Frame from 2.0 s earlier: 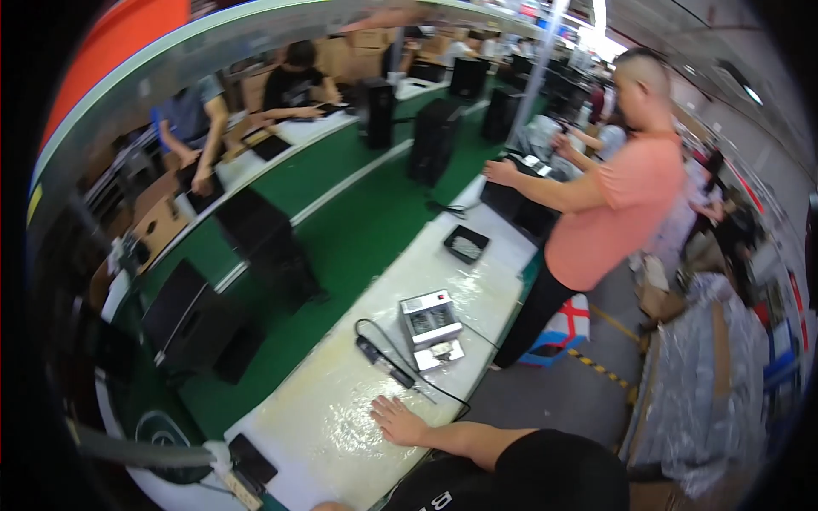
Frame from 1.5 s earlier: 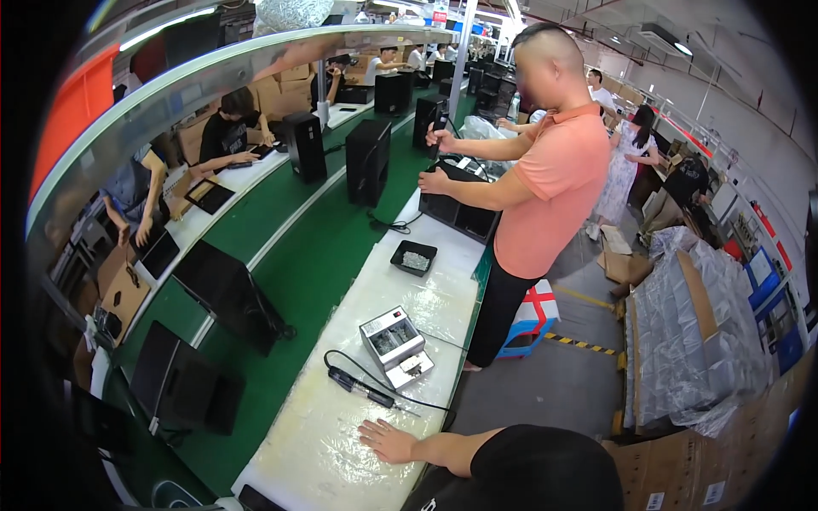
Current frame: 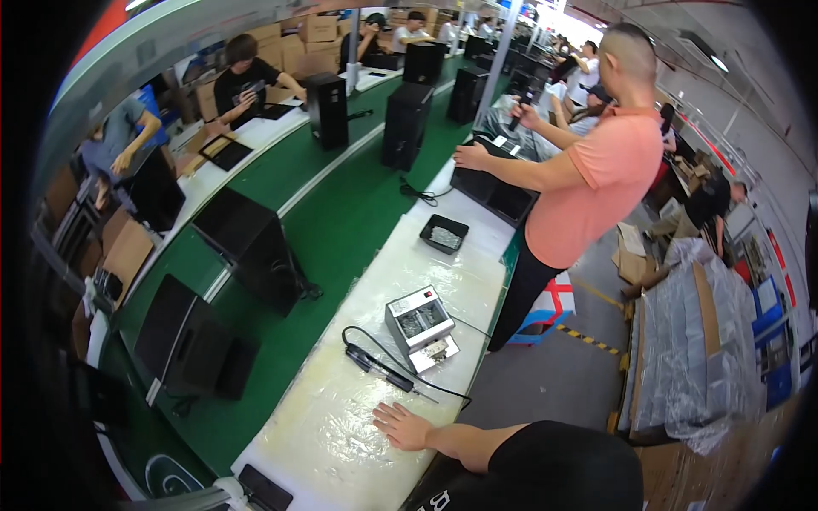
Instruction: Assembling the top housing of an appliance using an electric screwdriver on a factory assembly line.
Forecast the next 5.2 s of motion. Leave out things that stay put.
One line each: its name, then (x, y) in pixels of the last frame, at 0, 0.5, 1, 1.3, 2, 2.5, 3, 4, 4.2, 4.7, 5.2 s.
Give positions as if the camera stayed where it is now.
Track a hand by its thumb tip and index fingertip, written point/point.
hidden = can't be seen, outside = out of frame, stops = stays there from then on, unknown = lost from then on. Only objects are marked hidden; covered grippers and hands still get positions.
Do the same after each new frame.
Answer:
left hand: (354, 497)/(346, 502) (365, 503)/(359, 509) (369, 495)/(364, 502) (375, 493)/(370, 500) (370, 501)/(367, 508) (380, 510)/outside (381, 510)/outside outside outside outside (357, 510)/(346, 510)

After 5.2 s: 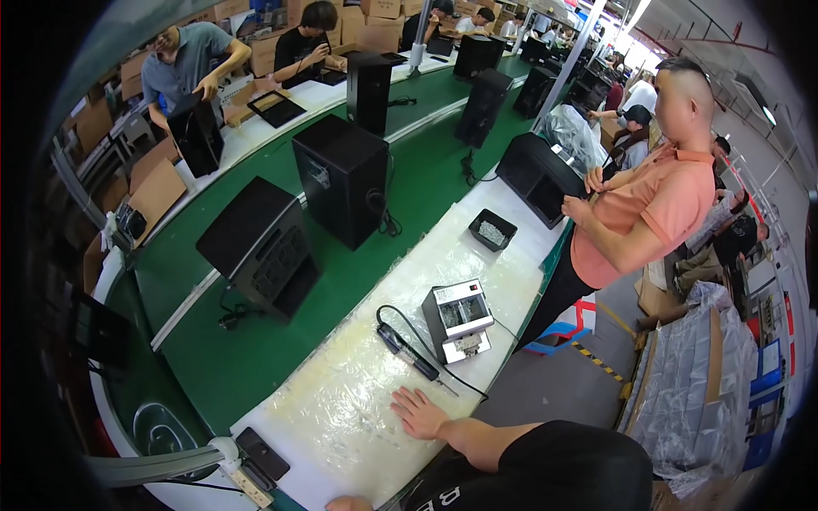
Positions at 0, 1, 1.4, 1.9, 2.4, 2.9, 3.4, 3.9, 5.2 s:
black appliance with ribbed, vented housing: (197, 134) (197, 134) (197, 134) (197, 134) (188, 306) (219, 347) (339, 440) (360, 456) (360, 449)
black corded electric screwdriver: (408, 353) (408, 353) (408, 353) (408, 353) (408, 353) (408, 353) (408, 353) (400, 337) (531, 386)
left hand: (352, 491)/(339, 489) (338, 491)/(322, 493) (340, 499)/(327, 506) (265, 421)/(246, 407) (157, 261)/(146, 262) (159, 360)/(148, 346) outside/(302, 505) outside/(300, 503) (435, 420)/(425, 397)
right hand: (405, 422)/(394, 405) (411, 420)/(401, 403) (413, 420)/(401, 403) (411, 422)/(401, 405) (410, 422)/(402, 410) (387, 394)/(382, 389) (394, 366)/(378, 366) (393, 344)/(401, 328) (531, 402)/(539, 355)

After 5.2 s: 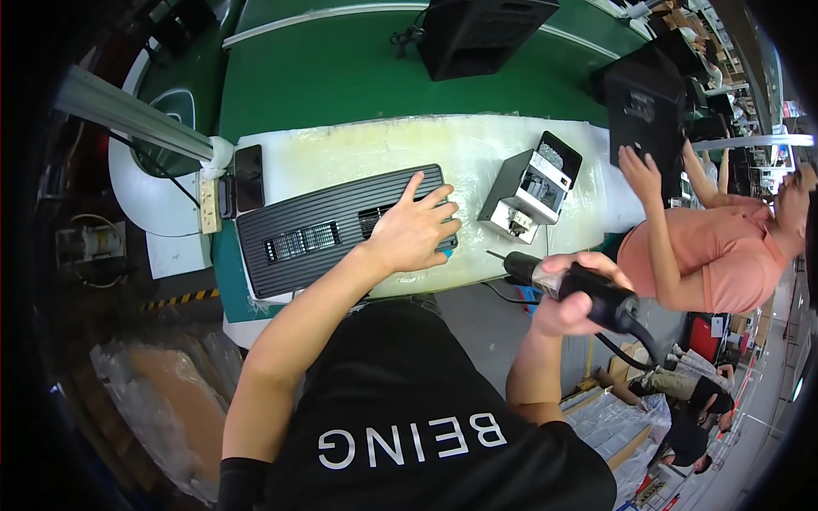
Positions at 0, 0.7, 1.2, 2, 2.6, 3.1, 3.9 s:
black appliance with ribbed, vented housing: (345, 231) (344, 234) (344, 230) (351, 223) (362, 214) stops
black corded electric screwdriver: (571, 286) (525, 266) (588, 260) (559, 241) (515, 298) (392, 283) (584, 251)
left hand: (443, 254)/(453, 225) (443, 255)/(453, 228) (442, 249)/(453, 215) (350, 274)/(344, 236) (366, 263)/(357, 227) (371, 268)/(359, 230) (366, 265)/(356, 227)
right hand: (578, 291)/(612, 258) (507, 290)/(569, 238) (600, 252)/(610, 244) (564, 233)/(577, 228) (535, 346)/(594, 258) (392, 325)/(423, 224) (603, 258)/(624, 220)

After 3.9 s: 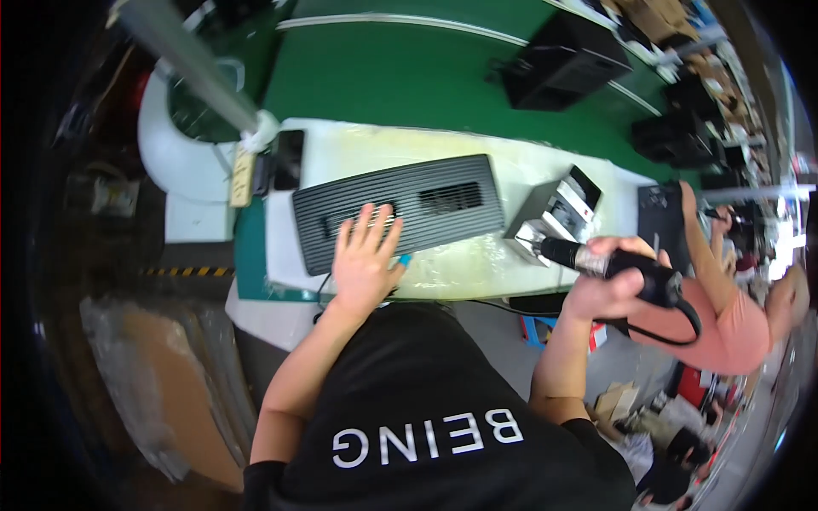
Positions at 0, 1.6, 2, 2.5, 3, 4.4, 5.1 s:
black appliance with ribbed, vented housing: (397, 212) (403, 202) (408, 204) (408, 203) (417, 209) (401, 240) (411, 239)
black corded electric screwdriver: (610, 267) (328, 278) (323, 282) (435, 246) (519, 273) (521, 264) (582, 266)
left hand: (400, 260)/(399, 222) (358, 260)/(333, 221) (353, 261)/(336, 225) (366, 264)/(336, 226) (357, 250)/(349, 234) (326, 209)/(300, 188) (488, 227)/(490, 205)
right hand: (628, 272)/(645, 245) (330, 318)/(320, 231) (313, 319)/(291, 243) (483, 288)/(466, 156) (543, 240)/(533, 226) (536, 234)/(526, 218) (580, 259)/(606, 261)

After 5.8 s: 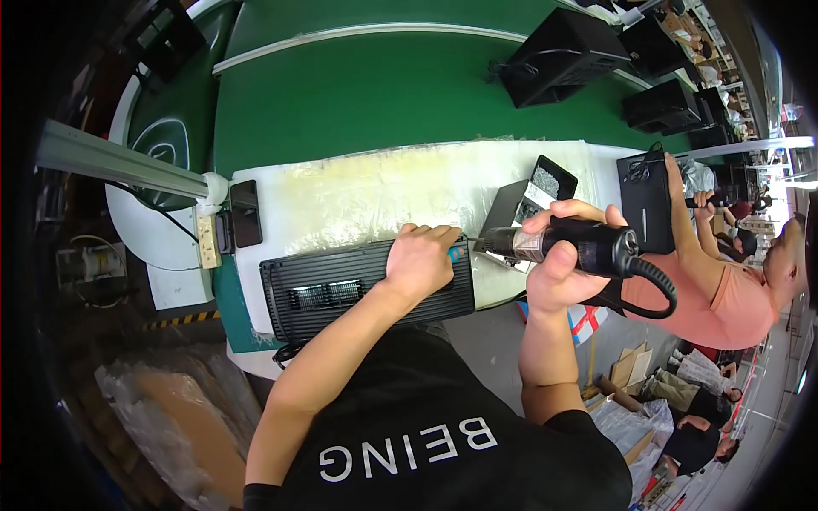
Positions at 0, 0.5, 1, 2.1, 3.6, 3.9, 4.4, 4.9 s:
black appliance with ribbed, vented housing: (367, 289) (367, 288) (369, 283) (368, 283) (373, 285) (389, 270) (399, 263) (403, 267)
black corded electric screwdriver: (562, 245) (539, 237) (587, 278) (413, 274) (594, 287) (574, 285) (555, 284) (407, 328)
left hand: (453, 251)/(456, 235) (448, 251)/(454, 234) (446, 245)/(450, 224) (374, 260)/(369, 241) (376, 259)/(369, 239) (381, 248)/(370, 228) (287, 264)/(284, 242) (318, 269)/(321, 244)
right hand: (565, 255)/(617, 199) (511, 250)/(560, 193) (599, 267)/(616, 262) (404, 297)/(454, 197) (620, 298)/(651, 242) (584, 273)/(609, 272) (555, 273)/(582, 264) (432, 377)/(493, 247)

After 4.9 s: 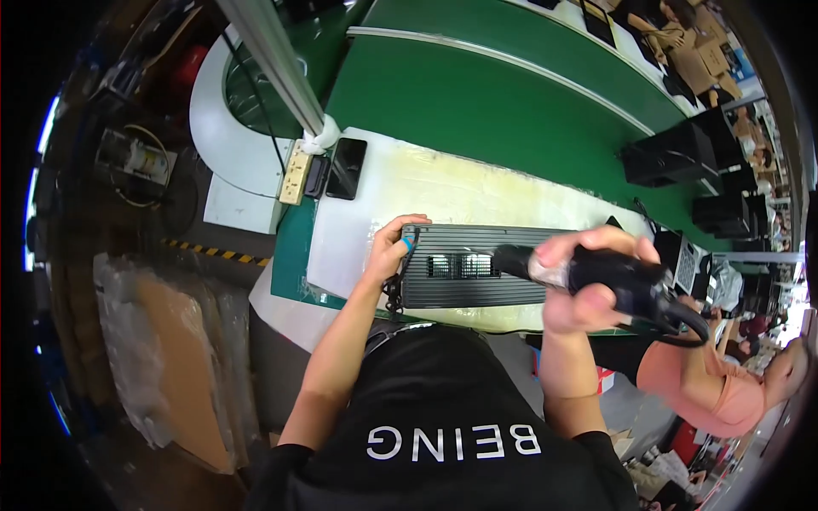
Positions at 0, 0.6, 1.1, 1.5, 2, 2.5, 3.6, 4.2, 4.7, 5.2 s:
black appliance with ribbed, vented housing: (492, 266) (487, 271) (490, 267) (480, 264) (482, 262) (488, 262) (494, 266) (488, 275) (471, 276) (465, 186)
black corded electric screwdriver: (583, 272) (476, 211) (481, 207) (664, 343) (606, 314) (601, 311) (430, 200) (634, 292) (580, 314) (538, 308)
left hand: (414, 240)/(423, 220) (419, 246)/(430, 226) (418, 243)/(428, 224) (420, 259)/(404, 212) (422, 253)/(409, 214) (431, 259)/(421, 222) (438, 259)/(424, 221) (393, 221)/(398, 229) (395, 237)/(399, 250) (390, 145)/(393, 107)
right hand: (600, 306)/(648, 230) (452, 238)/(495, 158) (464, 232)/(510, 151) (686, 337)/(686, 327) (607, 303)/(628, 306) (627, 348)/(671, 275) (409, 225)/(440, 137) (653, 274)/(638, 259) (601, 283)/(581, 279) (561, 272)/(530, 267)

